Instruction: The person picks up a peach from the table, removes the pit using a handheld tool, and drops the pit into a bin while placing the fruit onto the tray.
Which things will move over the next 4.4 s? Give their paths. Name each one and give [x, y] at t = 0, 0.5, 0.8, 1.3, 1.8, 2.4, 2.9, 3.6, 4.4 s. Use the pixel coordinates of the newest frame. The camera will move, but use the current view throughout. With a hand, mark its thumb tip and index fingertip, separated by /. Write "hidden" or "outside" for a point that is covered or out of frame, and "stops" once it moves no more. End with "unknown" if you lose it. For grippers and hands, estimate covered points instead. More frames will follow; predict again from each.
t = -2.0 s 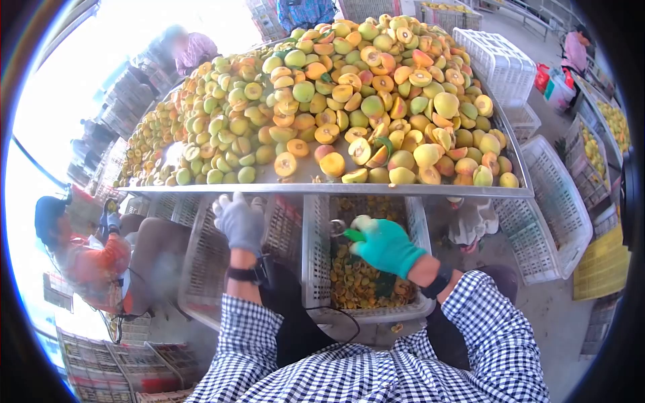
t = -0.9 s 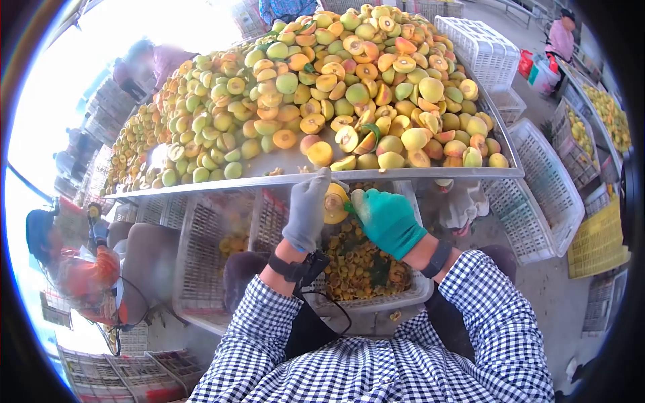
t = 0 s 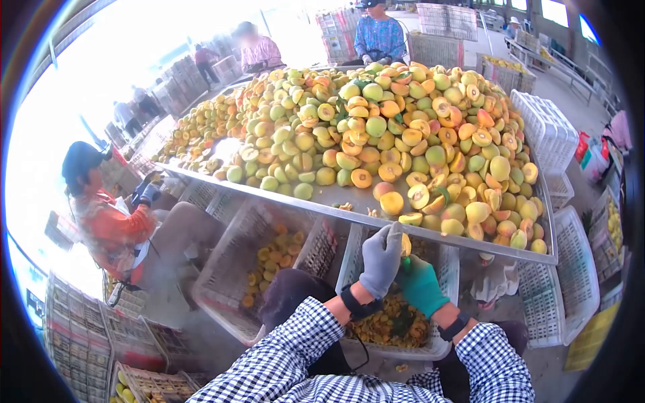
green-handled pitting tool: [405, 262] [404, 278] [406, 288] [411, 295] [428, 262] [416, 270] [399, 287] [410, 285] [393, 288]
orange peach half: [404, 245] [407, 262] [411, 270] [422, 276] [412, 259] [404, 276] [388, 292] [386, 290] [378, 294]
left hand: [399, 226]/[405, 230] [411, 238]/[411, 244] [417, 249]/[415, 257] [429, 253]/[431, 264] [414, 254]/[423, 247] [408, 269]/[411, 267] [389, 286]/[396, 280] [390, 286]/[392, 278] [382, 292]/[385, 291]
right hand: [395, 269]/[400, 265] [387, 296]/[388, 296] [388, 305]/[392, 306] [393, 311]/[396, 313] [425, 279]/[428, 266] [424, 276]/[426, 269] [404, 297]/[402, 287] [410, 299]/[413, 285] [401, 281]/[405, 278]

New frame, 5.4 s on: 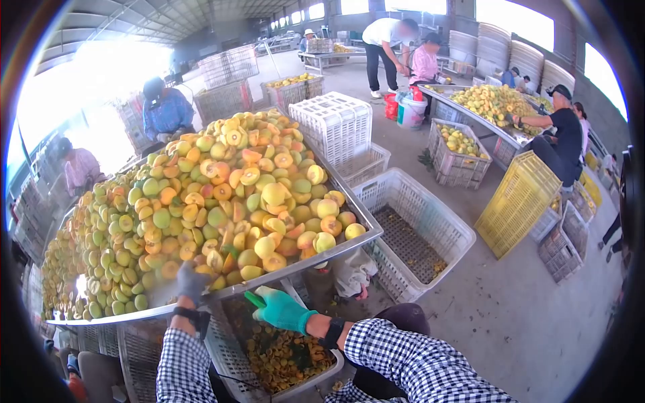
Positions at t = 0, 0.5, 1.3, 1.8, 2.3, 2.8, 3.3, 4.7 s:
green-handled pitting tool: [253, 298] [231, 303] [240, 327] [236, 335] [229, 339] [236, 348] [237, 355] [224, 338]
yellow-orange peach half: [205, 274] [217, 311] [221, 331] [218, 325] [218, 329] [232, 333] [230, 345] [211, 325]
left hand: [210, 273]/[200, 263] [204, 305]/[216, 294] [206, 306]/[226, 317] [204, 308]/[219, 313] [208, 306]/[223, 314] [229, 317]/[235, 321] [230, 325]/[240, 335] [194, 315]/[207, 309]
right hand: [253, 314]/[256, 299] [234, 320]/[233, 309] [248, 322]/[247, 318] [236, 345]/[239, 338] [228, 363]/[233, 360] [231, 367]/[240, 368] [238, 379]/[245, 378] [236, 347]/[229, 339]

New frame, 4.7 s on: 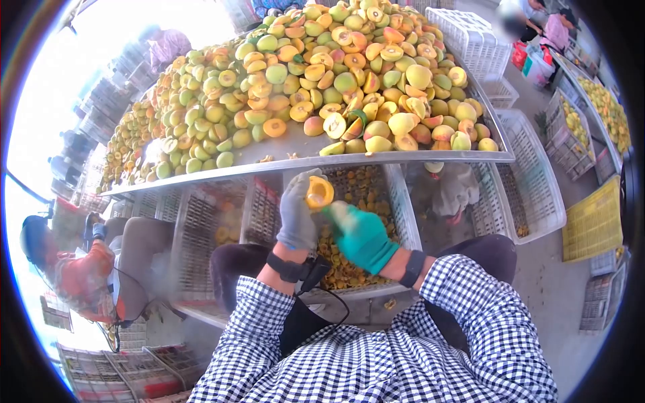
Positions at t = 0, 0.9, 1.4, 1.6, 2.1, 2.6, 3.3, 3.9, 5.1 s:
green-handled pitting tool: [329, 212] [384, 159] [337, 189] [333, 192] [344, 206] [340, 203] [342, 228] [334, 193] [402, 148]
yellow-green peach half: [332, 149] [325, 134] [322, 182] [313, 193] [324, 207] [331, 191] [341, 208] [316, 185] hidden
pale yellow peach half: [335, 125] [335, 125] [335, 125] [335, 125] [335, 125] [335, 125] [335, 125] [335, 125] [357, 111]
left hand: [300, 176]/[318, 173] [329, 146]/[321, 131] [299, 155]/[323, 161] [298, 157]/[326, 173] [318, 170]/[338, 190] [308, 164]/[330, 165] [340, 175]/[355, 199] [302, 166]/[319, 163] [360, 133]/[363, 117]
right hand: [338, 226]/[335, 214] [379, 177]/[380, 167] [348, 199]/[349, 184] [347, 198]/[346, 185] [352, 204]/[354, 195] [338, 210]/[343, 202] [338, 260]/[341, 257] [342, 207]/[338, 188] [399, 165]/[396, 164]

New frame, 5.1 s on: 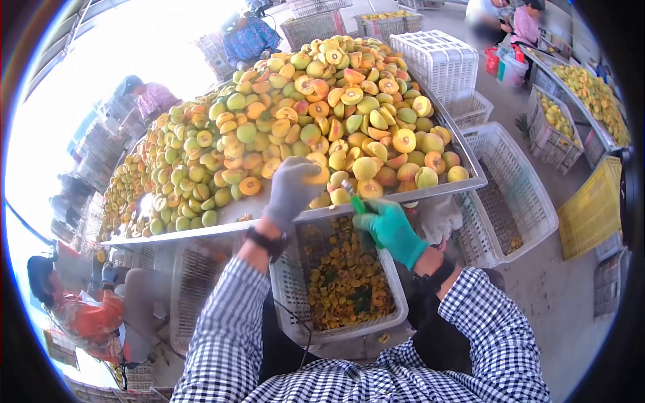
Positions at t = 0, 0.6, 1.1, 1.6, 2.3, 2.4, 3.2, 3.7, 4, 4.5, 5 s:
green-handled pitting tool: [356, 201] [312, 224] [301, 247] [298, 253] [306, 281] [312, 281] [313, 264] [335, 262] [362, 200] [305, 240] [304, 246]
pale yellow peach half: [315, 168] [289, 238] [288, 242] [291, 239] [299, 253] [303, 257] [278, 285] hidden hidden hidden hidden
golden peach half: hidden [315, 162] [315, 162] [315, 162] [315, 162] [315, 162] [315, 162] [315, 162] [314, 172] [287, 238] [282, 247]
left hand: [320, 189]/[320, 174] [272, 218]/[297, 218] [274, 220]/[290, 227] [277, 220]/[291, 226] [283, 237]/[301, 241] [282, 236]/[304, 240] [275, 280]/[277, 273] [306, 165]/[306, 152] [318, 179]/[310, 166] [284, 226]/[291, 218] [267, 229]/[284, 229]
right hand: [353, 219]/[352, 217] [314, 237]/[316, 220] [306, 256]/[310, 246] [295, 254]/[301, 260] [300, 262]/[305, 295] [305, 266]/[311, 299] [325, 267]/[325, 266] [343, 265]/[344, 261] [353, 219]/[357, 207] [305, 250]/[305, 234] [310, 244]/[312, 239]

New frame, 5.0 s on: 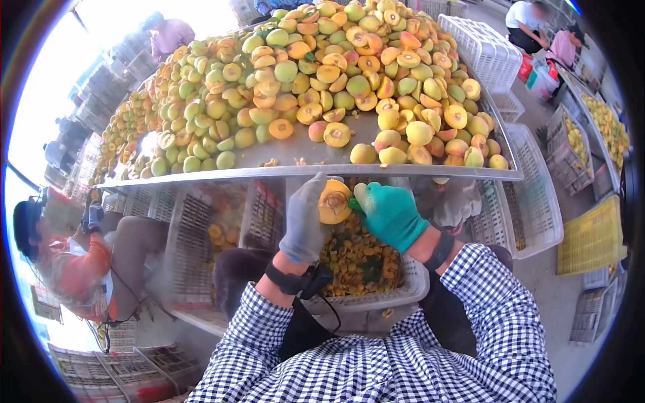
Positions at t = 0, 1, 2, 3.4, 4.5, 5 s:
green-handled pitting tool: [354, 204] [351, 232] [338, 244] [350, 203] [354, 240] [361, 234]
golden peach half: [334, 201] [349, 213] [256, 211] hidden hidden hidden
yellow peach half: [337, 134] [337, 134] [337, 134] [330, 199] [354, 220] [353, 212]
left hand: [320, 177]/[338, 180] [348, 186]/[360, 194] [246, 186]/[247, 181] [313, 166]/[337, 176] [349, 180]/[362, 203] [339, 175]/[360, 190]
right hand: [361, 202]/[364, 197] [347, 262]/[352, 259] [356, 252]/[353, 240] [361, 209]/[367, 201] [345, 264]/[349, 261] [357, 269]/[369, 272]

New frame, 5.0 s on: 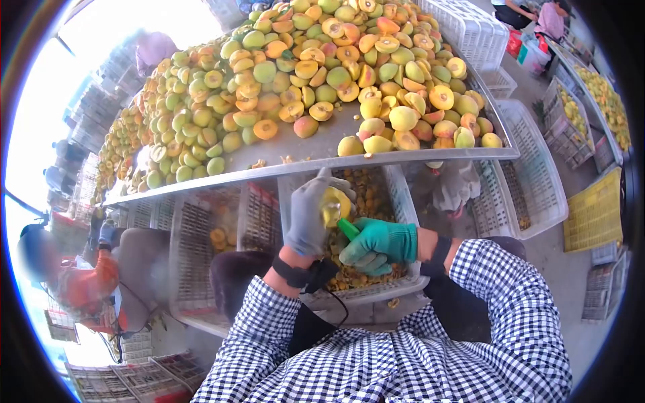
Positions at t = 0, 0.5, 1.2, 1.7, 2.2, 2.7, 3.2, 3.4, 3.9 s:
green-handled pitting tool: [347, 228] [343, 208] [379, 203] [358, 180] [345, 198] [327, 197] [328, 197] [332, 212] [346, 232]
yellow peach half: [351, 146] [351, 146] [356, 142] [339, 178] [329, 195] [317, 181] [325, 186] [330, 193] [338, 199]
left hand: [318, 170]/[341, 184] [312, 179]/[329, 175] [354, 143]/[352, 138] [315, 143]/[347, 150] [315, 161]/[339, 179] [298, 165]/[319, 167] [309, 162]/[331, 176] [318, 164]/[336, 182] [326, 169]/[344, 182]
right hand: [345, 264]/[358, 266] [349, 220]/[352, 211] [389, 207]/[382, 196] [359, 192]/[376, 184] [342, 210]/[358, 198] [323, 200]/[330, 203] [329, 200]/[329, 217] [336, 203]/[331, 244] [345, 208]/[338, 252]

